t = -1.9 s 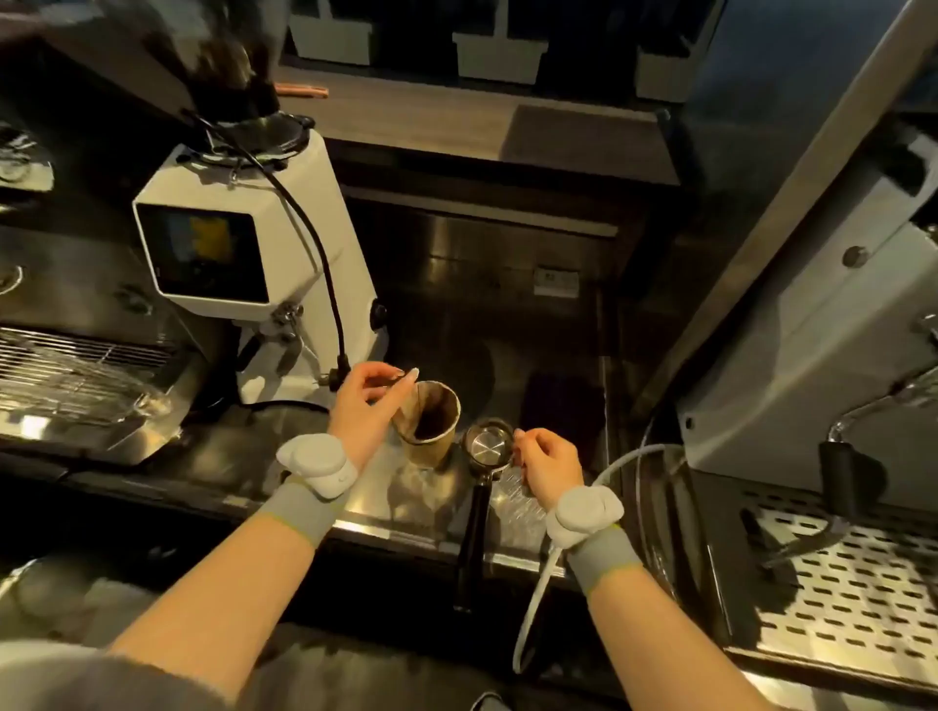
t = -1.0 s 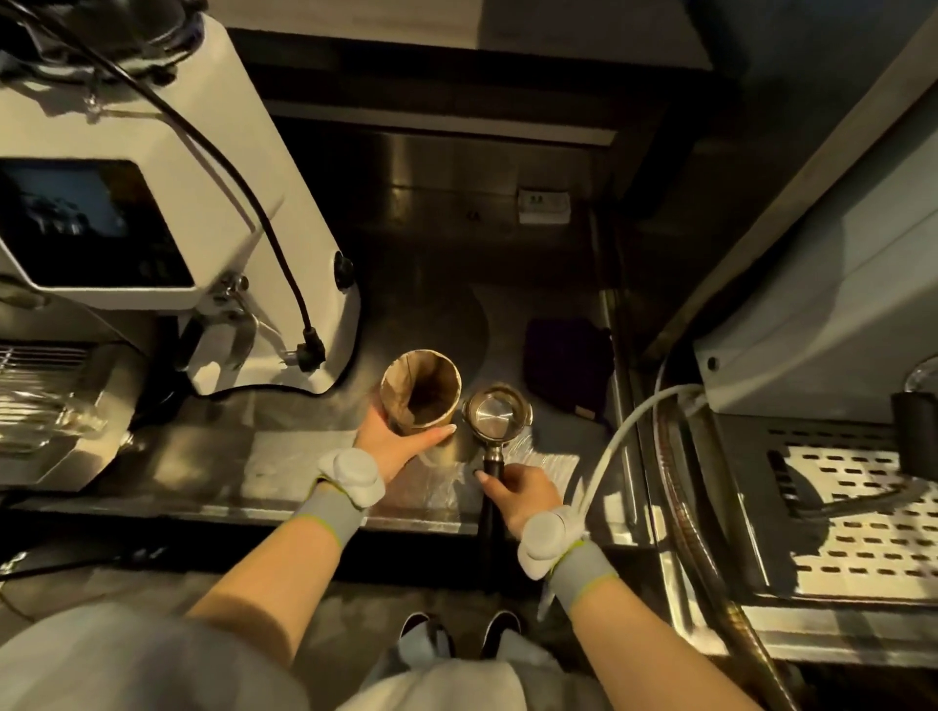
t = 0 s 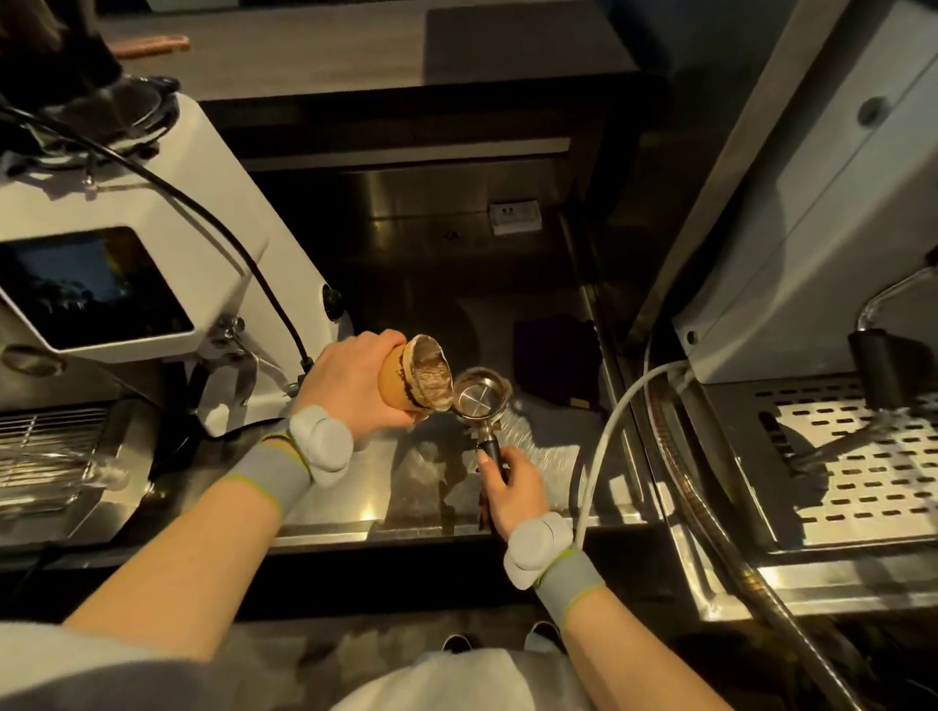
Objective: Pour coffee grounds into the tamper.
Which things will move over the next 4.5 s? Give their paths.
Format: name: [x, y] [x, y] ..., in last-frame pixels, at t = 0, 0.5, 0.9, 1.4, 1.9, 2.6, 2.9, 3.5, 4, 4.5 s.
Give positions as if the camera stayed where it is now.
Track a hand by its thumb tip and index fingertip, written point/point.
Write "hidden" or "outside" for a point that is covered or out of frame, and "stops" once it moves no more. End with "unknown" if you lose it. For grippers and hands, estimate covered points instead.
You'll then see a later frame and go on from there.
brown paper cup: [412, 375] [432, 373] [443, 374] [450, 375] [454, 372] [462, 378] [463, 373] [460, 368] stops
left hand: [428, 418]/[413, 351] [437, 409]/[445, 341] [432, 413]/[457, 348] [429, 412]/[465, 346] [429, 406]/[468, 345] [427, 400]/[481, 357] [420, 392]/[479, 353] [420, 388]/[478, 356] [413, 396]/[478, 358] [421, 394]/[484, 352]

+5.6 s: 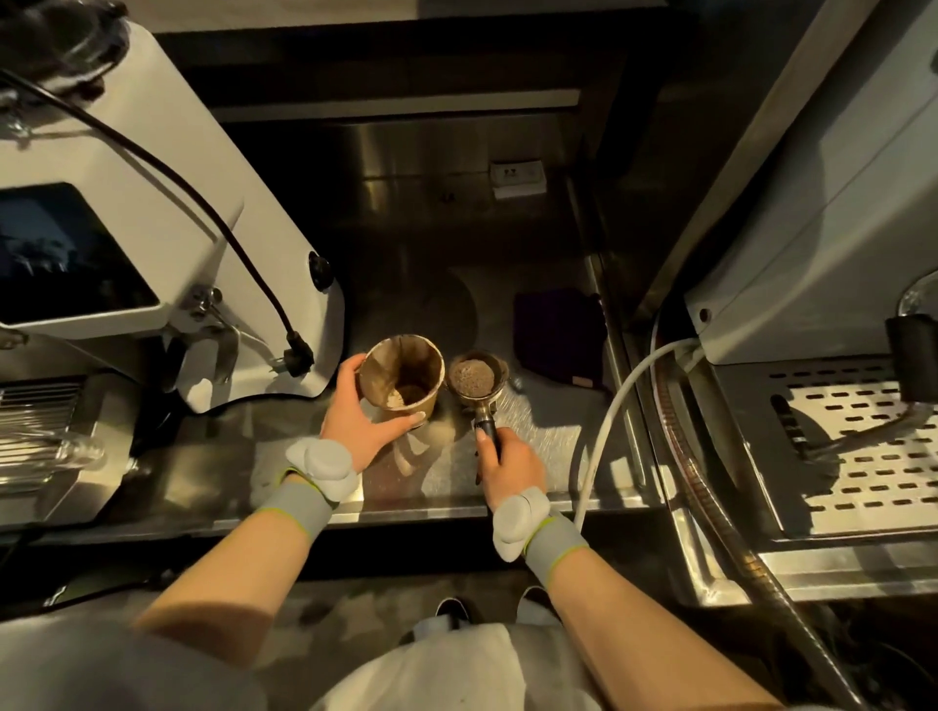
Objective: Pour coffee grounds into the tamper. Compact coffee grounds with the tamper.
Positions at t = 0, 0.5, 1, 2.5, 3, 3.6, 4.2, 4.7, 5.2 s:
round black coffee tamper: hidden hidden hidden outside outside [544, 374] [466, 357] [461, 370] [463, 372]
left hand: [422, 418]/[376, 353] [410, 434]/[348, 380] [369, 406]/[386, 460] [682, 97]/[712, 205] [566, 247]/[586, 316] [485, 445]/[465, 468] [492, 450]/[485, 463] [493, 448]/[476, 461] [486, 449]/[486, 462]
right hand: [477, 427]/[483, 445] [466, 434]/[482, 458] [508, 411]/[512, 419] outside outside [512, 385]/[549, 336] [458, 392]/[449, 329] [460, 396]/[450, 335] [457, 397]/[467, 338]

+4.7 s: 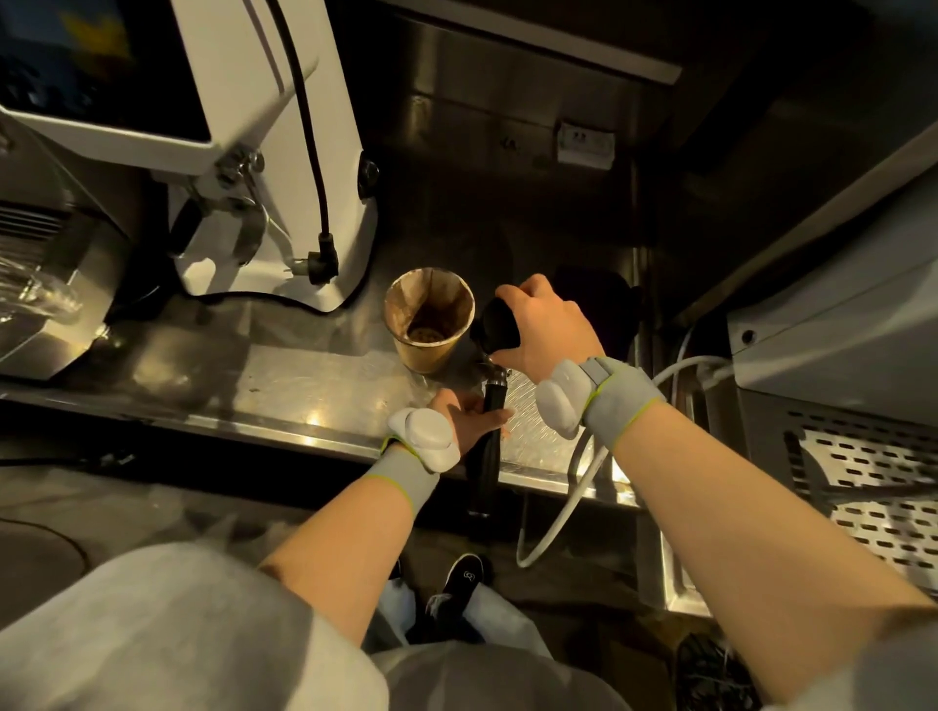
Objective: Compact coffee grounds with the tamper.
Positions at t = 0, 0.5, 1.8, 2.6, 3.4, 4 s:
round black coffee tamper: [500, 325] [501, 328] [541, 285] [525, 304] [615, 304] [625, 309]
left hand: [507, 414]/[490, 423] [501, 413]/[497, 426] [515, 410]/[496, 420] [524, 401]/[502, 430] [494, 415]/[489, 419] [508, 409]/[503, 423]
right hand: [494, 352]/[497, 285] [489, 352]/[512, 294] [515, 288]/[557, 260] [498, 309]/[542, 270] [591, 294]/[635, 284] [605, 297]/[645, 298]

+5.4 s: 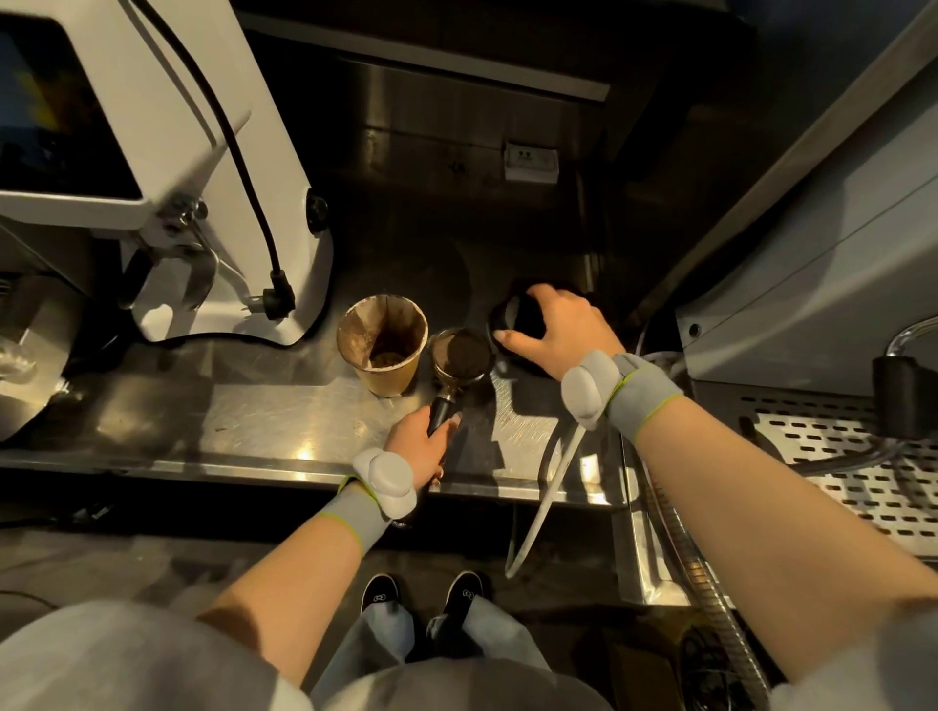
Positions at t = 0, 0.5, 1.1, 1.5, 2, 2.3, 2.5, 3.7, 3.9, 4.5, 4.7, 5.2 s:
metal portafilter with black handle: [447, 394] [449, 394] [454, 394] [454, 391] [457, 388] [460, 391] stops
round black coffee tamper: [522, 323] [462, 337] [456, 338] [452, 342] [455, 337] [463, 343] [464, 341] [470, 338] [469, 341] stops
left hand: [454, 414]/[455, 429] [461, 408]/[440, 420] [458, 412]/[438, 423] [459, 410]/[439, 420] [459, 409]/[439, 418] [464, 411]/[444, 418] [466, 415]/[446, 420] [462, 417]/[448, 415] [464, 417]/[446, 421] [465, 419]/[444, 426] [468, 416]/[448, 422] [470, 413]/[453, 419]
right hand: [495, 330]/[527, 288] [448, 355]/[460, 295] [436, 351]/[469, 310] [451, 365]/[448, 298] [447, 356]/[461, 302] [465, 367]/[462, 307] [440, 345]/[485, 319] [441, 332]/[490, 331] [447, 347]/[489, 344] [445, 364]/[479, 311] [442, 342]/[496, 312] [458, 364]/[469, 300]

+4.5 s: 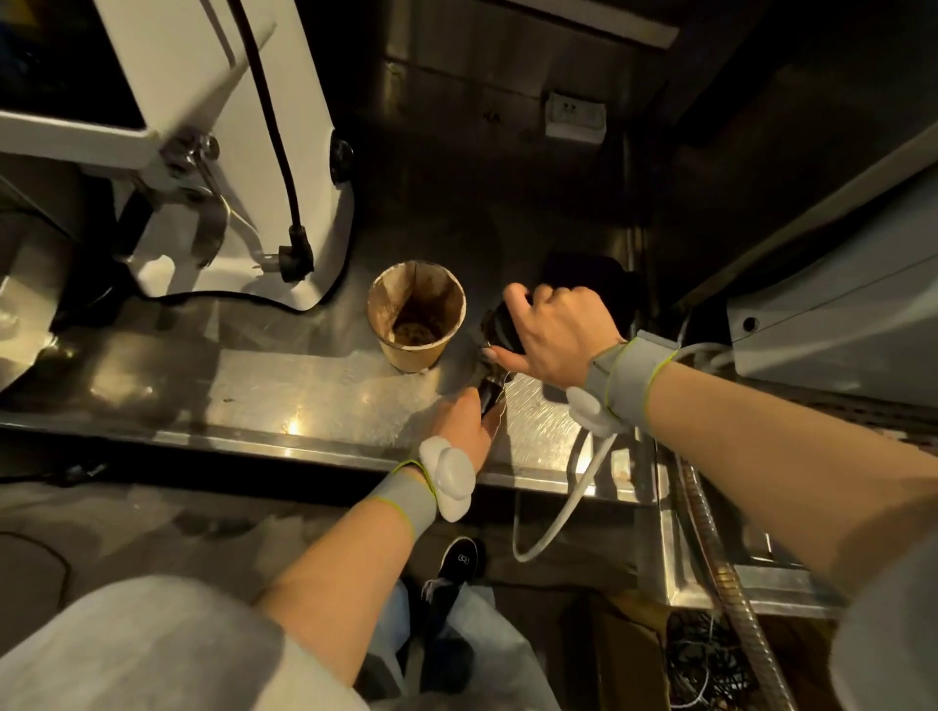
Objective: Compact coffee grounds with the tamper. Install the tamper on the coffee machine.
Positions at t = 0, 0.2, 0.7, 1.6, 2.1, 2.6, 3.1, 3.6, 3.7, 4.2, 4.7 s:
metal portafilter with black handle: [495, 380] [492, 378] [494, 377] [495, 376] [533, 332] [723, 183] [800, 197] [762, 182] [747, 179] [567, 233] [535, 259]
round black coffee tamper: [506, 327] [505, 323] [510, 329] [630, 300] [734, 224] outside outside outside outside stops
dark purple cloth: [591, 284] [591, 284] [591, 284] [591, 284] [591, 284] [591, 284] [591, 284] [591, 284] [591, 284] [591, 284] [586, 304]
left hand: [493, 404]/[469, 408] [497, 401]/[472, 405] [500, 399]/[478, 403] [507, 412]/[496, 427] [545, 366]/[530, 395] [712, 247]/[734, 257] [810, 255]/[788, 276] [766, 239]/[746, 260] [752, 236]/[734, 260] [585, 277]/[569, 300] [547, 306]/[525, 338]
right hand: [482, 347]/[519, 288] [477, 321]/[539, 291] [495, 348]/[510, 276] [618, 277]/[655, 265] [751, 168]/[737, 199] outside outside outside outside [641, 252]/[640, 241] [545, 287]/[590, 249]

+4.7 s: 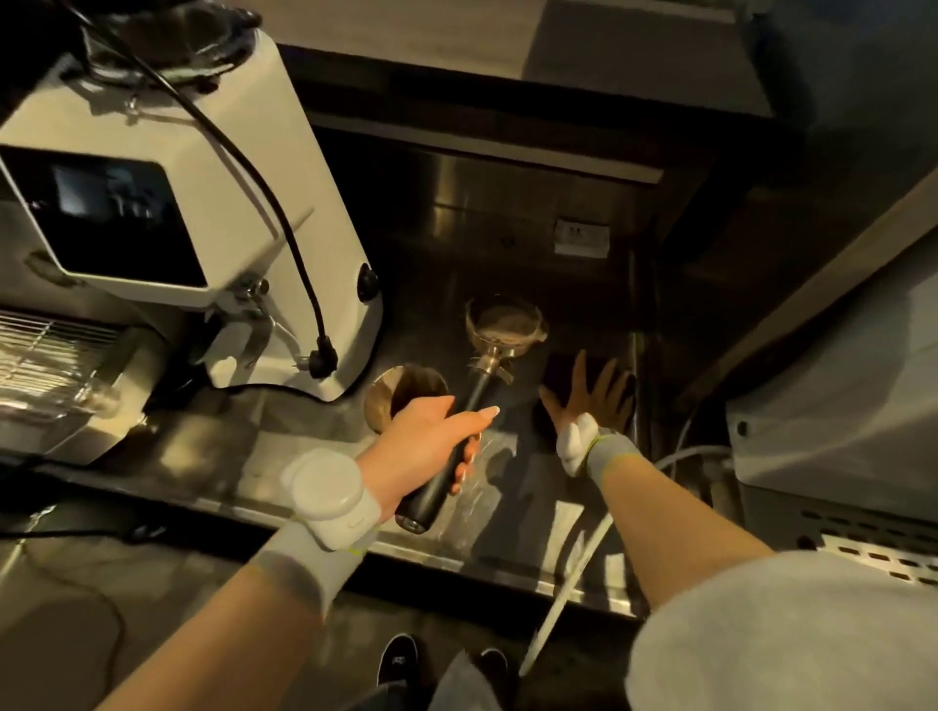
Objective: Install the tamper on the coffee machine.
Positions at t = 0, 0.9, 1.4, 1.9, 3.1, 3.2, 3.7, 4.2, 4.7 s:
metal portafilter with black handle: [485, 369] [474, 411] [463, 414] [476, 400] [498, 404] [511, 411] [635, 504] [871, 666] outside
dark purple cloth: [580, 403] [511, 495] [512, 481] [560, 449] [581, 413] stops
left hand: [497, 409]/[475, 436] [475, 455]/[460, 473] [466, 457]/[454, 474] [474, 442]/[456, 457] [475, 384]/[493, 475] [484, 394]/[512, 487] [599, 509]/[652, 614] [814, 704]/outside outside
right hand: [539, 387]/[584, 352] [464, 494]/[487, 442] [462, 477]/[490, 435] [517, 435]/[555, 402] [518, 409]/[475, 421] [513, 419]/[476, 435] [623, 500]/[591, 512] [838, 648]/[766, 643] outside

